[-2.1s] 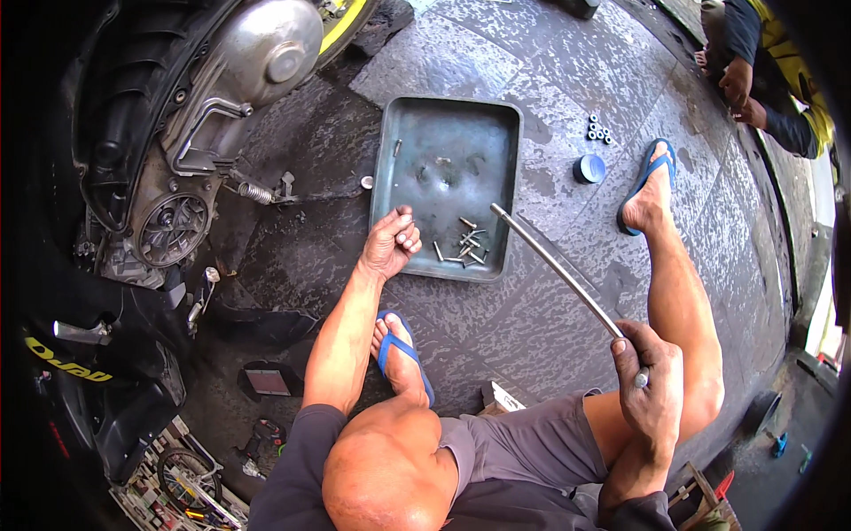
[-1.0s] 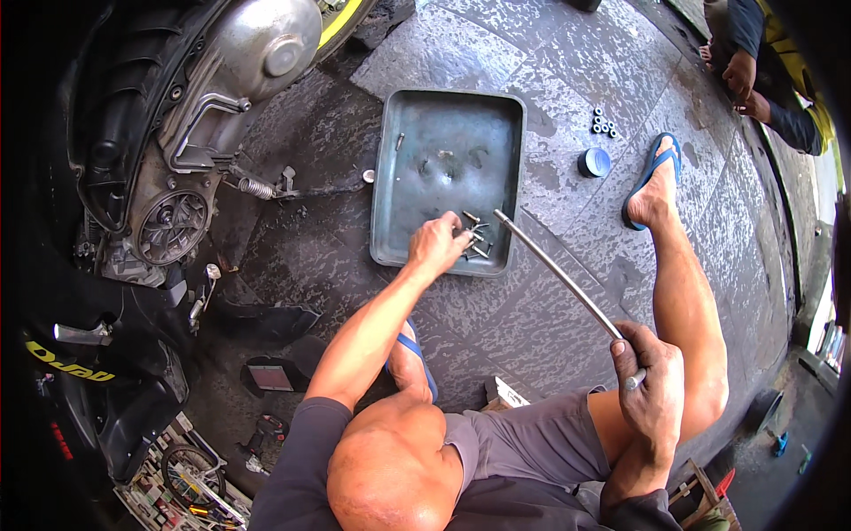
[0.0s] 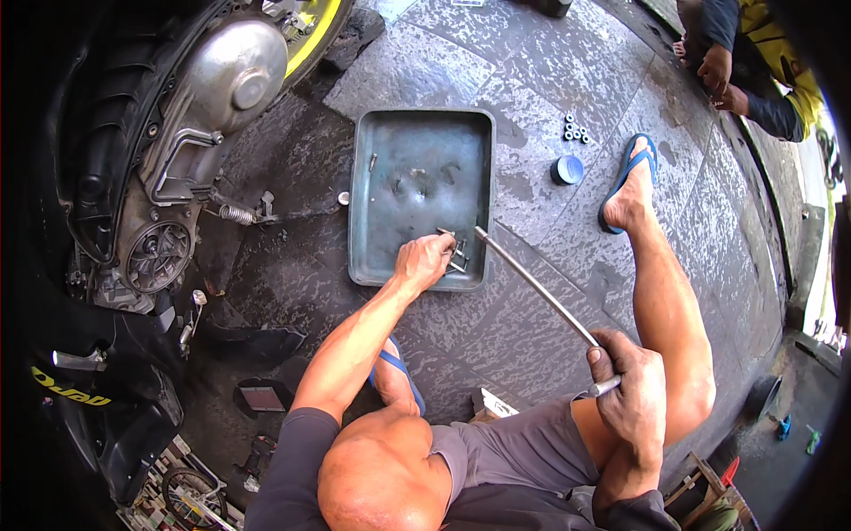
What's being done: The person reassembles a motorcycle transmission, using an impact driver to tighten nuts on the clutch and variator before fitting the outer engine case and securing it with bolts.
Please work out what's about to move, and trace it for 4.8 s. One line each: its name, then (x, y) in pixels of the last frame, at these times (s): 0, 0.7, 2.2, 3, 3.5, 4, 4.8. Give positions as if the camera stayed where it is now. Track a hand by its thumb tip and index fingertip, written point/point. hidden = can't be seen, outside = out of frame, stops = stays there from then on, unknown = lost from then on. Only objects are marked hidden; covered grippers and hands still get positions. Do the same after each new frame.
T-handle socket wrench: (548, 297) (542, 299) (379, 321) (375, 308) (381, 307) (387, 295) (397, 254)
left hand: (450, 251)/(450, 245) (412, 245)/(405, 260) (214, 179)/(244, 194) (187, 177)/(216, 187) (196, 168)/(225, 182) (196, 168)/(226, 179) (243, 109)/(258, 121)
right hand: (595, 352)/(597, 342) (576, 364)/(575, 342) (500, 432)/(508, 386) (492, 405)/(480, 364) (503, 413)/(493, 372) (517, 382)/(492, 350) (480, 357)/(468, 319)

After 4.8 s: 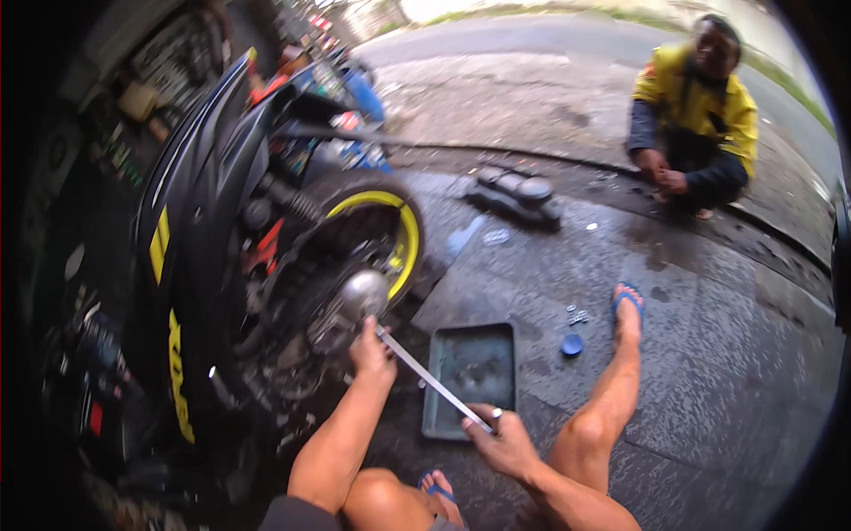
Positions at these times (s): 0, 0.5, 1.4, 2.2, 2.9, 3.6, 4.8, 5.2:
T-handle socket wrench: (436, 385) (426, 344) (420, 310) (410, 302) stops
left hand: (369, 315)/(375, 323) (389, 301)/(385, 302) (379, 270)/(377, 270) (372, 273)/(380, 275) (424, 304)/(434, 316) (436, 309)/(445, 322) (437, 307)/(445, 319) (426, 295)/(430, 306)
right hand: (466, 422)/(465, 410) (457, 380)/(459, 370) (442, 330)/(441, 329) (435, 329)/(439, 322) (461, 354)/(450, 324) (469, 351)/(452, 327) (468, 375)/(452, 364) (472, 434)/(477, 434)

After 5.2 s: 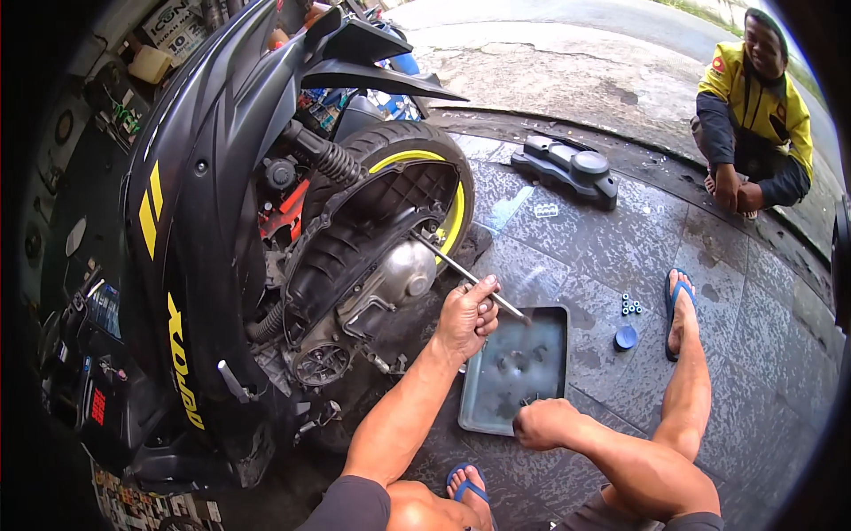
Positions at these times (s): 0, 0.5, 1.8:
left hand: (489, 276)/(494, 289) (475, 266)/(489, 280) (410, 334)/(453, 340)
right hand: (522, 435)/(525, 434) (533, 419)/(531, 412) (504, 338)/(529, 320)

